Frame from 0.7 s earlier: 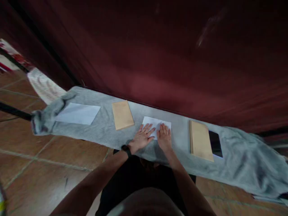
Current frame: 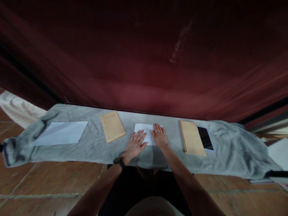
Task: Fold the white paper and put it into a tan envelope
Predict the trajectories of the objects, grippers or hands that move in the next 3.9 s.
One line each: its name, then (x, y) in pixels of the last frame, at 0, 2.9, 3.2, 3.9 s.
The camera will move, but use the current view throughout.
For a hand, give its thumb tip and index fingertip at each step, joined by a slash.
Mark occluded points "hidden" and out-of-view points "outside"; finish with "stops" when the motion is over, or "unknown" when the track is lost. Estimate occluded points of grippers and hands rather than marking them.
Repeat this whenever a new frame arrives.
folded white paper: (148, 134) (157, 137) (156, 137) (154, 139)
right hand: (153, 131)/(154, 125) (169, 139)/(165, 135) (175, 147)/(174, 141) (156, 143)/(158, 135)

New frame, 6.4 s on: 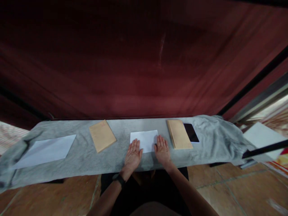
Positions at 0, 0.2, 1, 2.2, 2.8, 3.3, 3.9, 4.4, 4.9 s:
left hand: (141, 150)/(139, 141) (147, 151)/(147, 143) (151, 144)/(149, 137) (157, 147)/(159, 140) (151, 164)/(151, 153) (150, 162)/(151, 153) (141, 152)/(139, 142) (144, 145)/(143, 138) (141, 142)/(137, 134)
right hand: (155, 145)/(157, 137) (150, 156)/(150, 147) (153, 158)/(156, 149) (153, 158)/(156, 148) (154, 158)/(157, 147) (154, 153)/(154, 146) (145, 140)/(144, 134) (147, 138)/(148, 130) (147, 137)/(148, 130)

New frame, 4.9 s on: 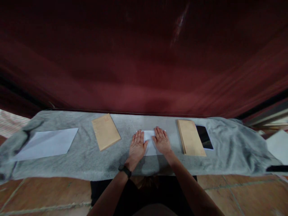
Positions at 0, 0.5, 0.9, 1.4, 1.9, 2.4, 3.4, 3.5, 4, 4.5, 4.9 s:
left hand: (147, 141)/(143, 133) (146, 142)/(145, 133) (148, 143)/(145, 133) (149, 143)/(145, 133) (149, 143)/(145, 133) (151, 149)/(151, 139) (152, 163)/(155, 152) (152, 164)/(156, 153) (151, 164)/(156, 154) (152, 164)/(155, 155) (147, 164)/(149, 151)
right hand: (154, 137)/(155, 129) (150, 143)/(150, 135) (158, 144)/(161, 135) (163, 150)/(165, 141) (153, 161)/(151, 152) (154, 161)/(151, 153) (158, 154)/(154, 148) (157, 149)/(154, 143) (160, 138)/(163, 131) (155, 152)/(155, 142) (161, 156)/(164, 145)

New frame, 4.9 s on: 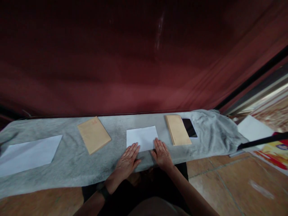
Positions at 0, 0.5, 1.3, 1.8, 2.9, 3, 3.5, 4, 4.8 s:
folded white paper: (142, 139) (142, 139) (146, 127) (147, 140) stops
left hand: (139, 161)/(140, 148) (127, 157)/(134, 149) (129, 142)/(124, 135) (139, 147)/(136, 139) (141, 142)/(137, 134) (139, 141)/(134, 133) (146, 142)/(143, 134) stops
right hand: (152, 151)/(154, 141) (153, 151)/(155, 141) (153, 131)/(149, 129) (161, 140)/(162, 134) (153, 144)/(156, 135) (154, 144)/(158, 135) (155, 144)/(159, 135) (147, 139)/(148, 132) (152, 146)/(153, 137)

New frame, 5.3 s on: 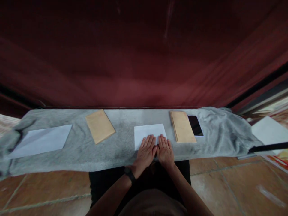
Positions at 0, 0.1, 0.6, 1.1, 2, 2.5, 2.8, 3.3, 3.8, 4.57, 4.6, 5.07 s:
left hand: (155, 147)/(155, 137) (156, 150)/(155, 139) (145, 150)/(142, 139) (153, 154)/(152, 142) (156, 163)/(155, 147) (155, 162)/(157, 146) (155, 161)/(157, 146) (152, 155)/(156, 145) (151, 142)/(153, 133) (143, 133)/(141, 125) (142, 134)/(140, 125) (140, 129)/(140, 125)
right hand: (158, 147)/(159, 137) (158, 147)/(159, 137) (158, 148)/(159, 137) (158, 148)/(160, 138) (150, 137)/(149, 129) (153, 130)/(153, 123) (158, 134)/(161, 126) (155, 150)/(155, 140) (153, 154)/(151, 145) (153, 155)/(152, 145) (154, 153)/(153, 144) (163, 134)/(165, 130)

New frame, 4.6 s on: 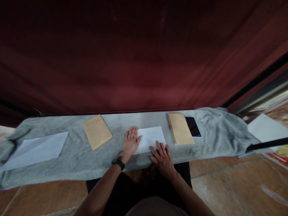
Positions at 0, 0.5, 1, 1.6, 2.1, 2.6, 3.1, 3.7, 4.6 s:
folded white paper: (148, 140) (148, 140) (149, 136) (144, 144) (143, 144) (143, 143) (140, 142) stops
left hand: (140, 137)/(138, 129) (138, 133)/(138, 129) (138, 131)/(138, 130) (132, 133)/(137, 128) (152, 143)/(153, 135) (131, 142)/(134, 137) (130, 151)/(129, 144) (147, 157)/(143, 145) (149, 167)/(147, 151)
right hand: (153, 157)/(151, 148) (161, 137)/(163, 132) (162, 131)/(161, 133) (152, 157)/(148, 156) (151, 160)/(145, 154) (151, 158)/(145, 152) (143, 162)/(140, 154) (142, 144)/(142, 135) (148, 143)/(148, 133)

